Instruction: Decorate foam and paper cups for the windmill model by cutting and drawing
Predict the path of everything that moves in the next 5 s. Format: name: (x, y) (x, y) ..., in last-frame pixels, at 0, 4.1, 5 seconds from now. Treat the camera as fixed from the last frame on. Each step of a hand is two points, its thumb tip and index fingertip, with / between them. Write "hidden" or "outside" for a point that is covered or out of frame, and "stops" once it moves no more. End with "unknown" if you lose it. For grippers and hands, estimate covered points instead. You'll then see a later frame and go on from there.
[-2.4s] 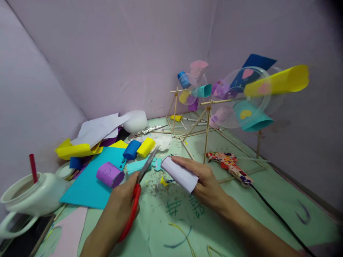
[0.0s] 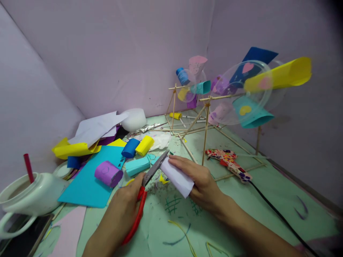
red and yellow scissors: (143, 188) hidden (130, 186)
lavender paper cup: (177, 177) (177, 176) (172, 187)
right hand: (177, 178)/(167, 162) (183, 177)/(167, 159) (179, 185)/(161, 174)

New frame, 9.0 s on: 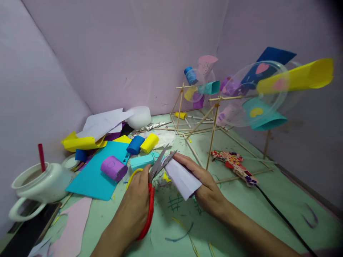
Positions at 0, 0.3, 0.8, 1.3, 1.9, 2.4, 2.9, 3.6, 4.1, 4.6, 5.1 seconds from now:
red and yellow scissors: (150, 183) (150, 184) (149, 185) (135, 179) (138, 178) (143, 181) (152, 187) (159, 194) (160, 193) (161, 193) (148, 190)
lavender paper cup: (183, 178) (180, 181) (181, 181) (177, 183) (163, 175) (187, 171) (200, 165) (195, 185) (194, 187) (191, 190) (195, 176)
left hand: (152, 187)/(156, 164) (148, 187)/(154, 165) (148, 188)/(154, 167) (152, 172)/(148, 170) (148, 168)/(151, 168) (158, 174)/(155, 174) (156, 185)/(156, 166) (163, 194)/(165, 172) (158, 197)/(162, 173) (154, 203)/(162, 176) (156, 187)/(159, 181)
right hand: (184, 176)/(171, 156) (183, 179)/(168, 158) (182, 177)/(168, 158) (182, 182)/(166, 164) (170, 235)/(162, 164) (175, 182)/(179, 160) (186, 170)/(194, 151) (179, 183)/(188, 169) (177, 185)/(187, 172) (177, 188)/(187, 175) (185, 177)/(191, 165)

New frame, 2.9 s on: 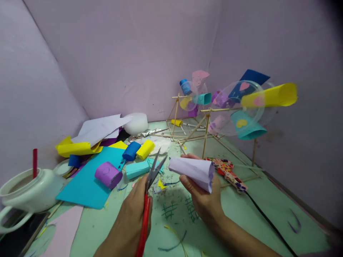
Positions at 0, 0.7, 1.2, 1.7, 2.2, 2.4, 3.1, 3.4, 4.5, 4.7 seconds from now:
red and yellow scissors: (147, 194) (153, 201) (154, 200) (155, 200) (143, 197) (133, 190) (149, 194) (150, 197) (133, 191) (133, 190)
lavender paper cup: (193, 172) (187, 191) (187, 192) (184, 196) (188, 182) (182, 189) (185, 189) (179, 200) (178, 209) (176, 214)
left hand: (150, 192)/(152, 172) (158, 201)/(160, 179) (153, 204)/(157, 179) (148, 211)/(157, 183) (151, 193)/(154, 188) (148, 185)/(144, 178) (145, 202)/(149, 175) (150, 204)/(159, 179) (146, 187)/(146, 182) (146, 185)/(147, 180)
right hand: (180, 176)/(187, 158) (172, 189)/(181, 175) (170, 191)/(180, 178) (171, 195)/(180, 181) (178, 183)/(184, 171) (170, 193)/(175, 174) (174, 192)/(179, 175) (176, 215)/(174, 188) (175, 226)/(171, 199) (172, 219)/(167, 206)

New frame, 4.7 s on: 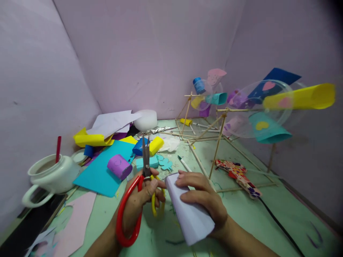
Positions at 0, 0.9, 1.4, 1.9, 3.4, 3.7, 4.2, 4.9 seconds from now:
red and yellow scissors: (146, 182) (150, 183) (152, 183) (155, 185) (153, 187) stops
lavender paper cup: (189, 208) (175, 213) (172, 215) (177, 221) (178, 227) (179, 226) (178, 227) (178, 231)
patterned hot glue gun: (238, 174) (238, 174) (238, 172) (244, 170) (204, 201) stops
left hand: (159, 178)/(158, 174) (161, 185)/(160, 176) (167, 186)/(162, 176) (167, 189)/(164, 178) (170, 193)/(164, 182) (171, 194)/(165, 183) (172, 195)/(165, 184) (175, 197)/(165, 184)
right hand: (184, 213)/(181, 200) (207, 177)/(199, 173) (251, 183)/(256, 191) (243, 182)/(249, 185) (203, 216)/(191, 213) (203, 214)/(196, 219) (201, 213)/(188, 204) (203, 218)/(188, 200)

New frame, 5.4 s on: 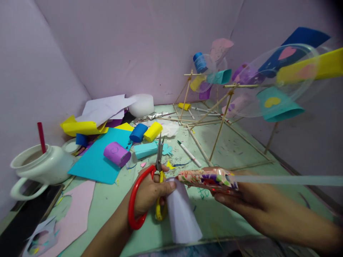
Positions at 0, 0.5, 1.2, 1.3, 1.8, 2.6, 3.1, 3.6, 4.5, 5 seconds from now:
red and yellow scissors: (157, 173) (158, 174) (158, 173) (157, 173) (156, 173) (155, 172) (156, 176) (148, 170) (149, 170) (152, 169)
lavender paper cup: (183, 212) (184, 214) (183, 213) (184, 211) (181, 206) (183, 197) (203, 187) (195, 175) (195, 180) (194, 179)
patterned hot glue gun: (211, 181) (212, 177) (214, 171) (215, 170) (241, 153) (230, 150) stops
left hand: (180, 181)/(167, 169) (179, 183)/(168, 170) (179, 185)/(169, 171) (177, 184)/(168, 170) (176, 177)/(165, 167) (173, 172)/(166, 167) (169, 169)/(168, 188) (161, 169)/(159, 170) (161, 173)/(158, 173) (162, 169)/(159, 178)

